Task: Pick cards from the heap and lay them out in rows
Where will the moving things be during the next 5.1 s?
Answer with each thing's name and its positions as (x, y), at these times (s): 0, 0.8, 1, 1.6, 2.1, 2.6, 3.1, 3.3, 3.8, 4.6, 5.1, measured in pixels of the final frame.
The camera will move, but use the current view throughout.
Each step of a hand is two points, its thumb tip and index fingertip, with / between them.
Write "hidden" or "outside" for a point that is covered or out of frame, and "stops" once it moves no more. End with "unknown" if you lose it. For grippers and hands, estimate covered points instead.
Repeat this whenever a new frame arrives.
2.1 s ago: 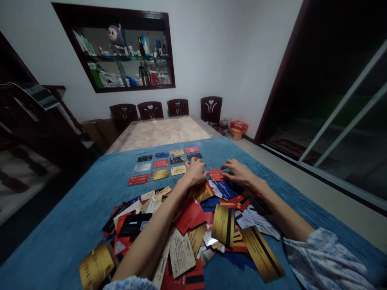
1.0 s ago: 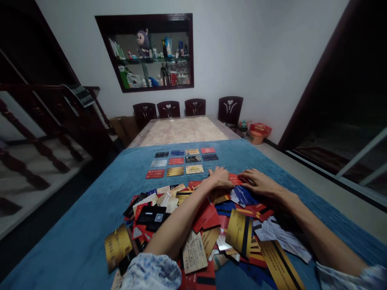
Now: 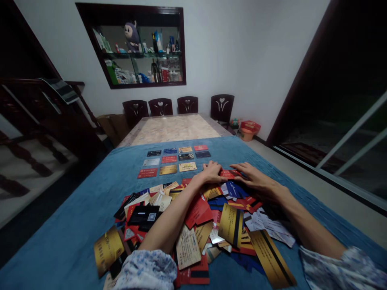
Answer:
red card with pale lettering: (227, 174) (226, 176) (225, 174) (215, 173) (196, 171) (178, 166) (167, 162) (166, 161) stops
left hand: (227, 180)/(222, 175) (223, 182)/(218, 175) (220, 182)/(217, 175) (207, 180)/(206, 174) (188, 177)/(190, 171) (171, 173)/(173, 167) (162, 169)/(165, 161) (161, 167)/(164, 161) (162, 165)/(165, 161) (162, 165)/(165, 164) (161, 165)/(165, 164)
right hand: (233, 177)/(228, 168) (232, 182)/(230, 175) (231, 181)/(228, 174) (222, 180)/(218, 171) (204, 177)/(202, 169) (186, 172)/(186, 166) (176, 168)/(177, 162) (174, 166)/(176, 161) (175, 162)/(176, 160) stops

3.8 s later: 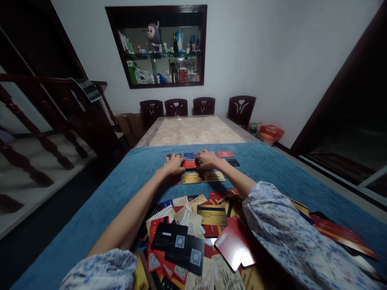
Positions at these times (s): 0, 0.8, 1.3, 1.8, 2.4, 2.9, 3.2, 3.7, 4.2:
left hand: (183, 170)/(185, 165) (183, 170)/(185, 168) (182, 170)/(185, 169) (179, 168)/(184, 164) (175, 177)/(180, 171) (165, 193)/(172, 187) (157, 207)/(164, 202) (142, 216)/(150, 212) (154, 222)/(162, 215)
right hand: (198, 168)/(198, 165) (199, 169)/(197, 165) (200, 169)/(197, 165) (198, 168)/(197, 164) (198, 173)/(195, 168) (193, 190)/(189, 183) (183, 202)/(179, 196) (174, 216)/(175, 211) (170, 216)/(171, 212)

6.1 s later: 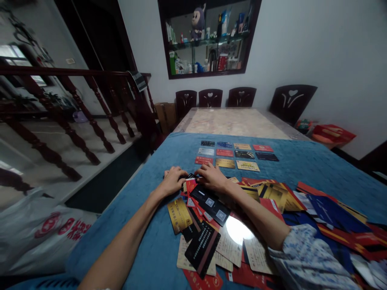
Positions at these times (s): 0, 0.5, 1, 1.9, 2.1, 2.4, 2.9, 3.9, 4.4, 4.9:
black card with QR code: (204, 197) (204, 197) (203, 196) (201, 193) (201, 191) (200, 188) (200, 181) (204, 174) (207, 172) (206, 179)
left hand: (185, 179)/(188, 178) (192, 184)/(195, 178) (195, 203)/(208, 190) (191, 198)/(200, 193) (192, 196)/(198, 196) (194, 188)/(198, 191) (189, 183)/(198, 181) (195, 181)/(195, 183) (200, 182)/(202, 181) (195, 179)/(200, 178)
right hand: (198, 180)/(195, 175) (199, 179)/(195, 176) (207, 174)/(202, 172) (211, 203)/(207, 193) (211, 200)/(209, 195) (211, 190)/(212, 194) (214, 184)/(208, 182) (214, 181)/(211, 179) (215, 175)/(212, 175) (212, 178)/(208, 176)

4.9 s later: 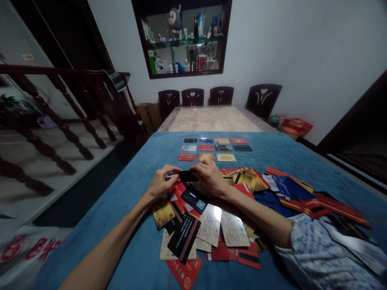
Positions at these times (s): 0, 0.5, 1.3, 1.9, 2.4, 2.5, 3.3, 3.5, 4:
black card with QR code: (188, 176) (187, 177) (185, 173) (188, 167) (202, 159) (209, 156) (242, 145) stops
left hand: (177, 176)/(181, 174) (179, 177)/(183, 175) (176, 173)/(180, 166) (179, 175)/(182, 160) (193, 167)/(197, 152) (200, 165)/(203, 150) (234, 151)/(236, 143) stops
right hand: (193, 173)/(189, 172) (193, 177)/(189, 171) (189, 178)/(190, 166) (195, 169)/(192, 160) (213, 161)/(207, 152) (219, 160)/(215, 150) (250, 151)/(245, 144) stops

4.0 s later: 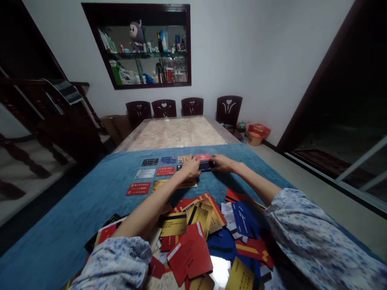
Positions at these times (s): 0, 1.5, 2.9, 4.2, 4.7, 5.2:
left hand: (199, 172)/(200, 166) (199, 172)/(200, 166) (212, 178)/(216, 172) (231, 218)/(237, 215) (238, 223)/(234, 223) (232, 210)/(241, 214)
right hand: (213, 169)/(210, 165) (214, 170)/(207, 165) (236, 180)/(229, 175) (254, 236)/(247, 216) (259, 240)/(251, 225) (265, 215)/(257, 216)

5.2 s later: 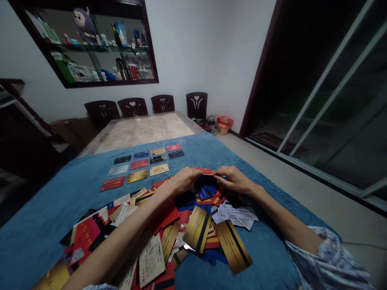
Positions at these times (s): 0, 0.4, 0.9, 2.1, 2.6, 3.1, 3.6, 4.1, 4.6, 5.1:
blue card with white lettering: (206, 180) (206, 176) (209, 172) (208, 168) (207, 173) (209, 172) (208, 172) (202, 171) (185, 170) (158, 164)
left hand: (195, 181)/(201, 182) (193, 179)/(206, 176) (196, 174)/(203, 174) (202, 173)/(206, 171) (197, 175)/(204, 164) (196, 178)/(206, 169) (196, 176)/(204, 166) (194, 179)/(200, 168) (177, 179)/(180, 169) (152, 173)/(154, 162)
right hand: (215, 178)/(212, 181) (218, 180)/(213, 179) (218, 174)/(215, 174) (215, 170)/(210, 169) (215, 172)/(208, 169) (216, 177)/(209, 169) (215, 179)/(207, 165) (210, 178)/(205, 165) (193, 176)/(187, 167) (166, 169)/(164, 161)

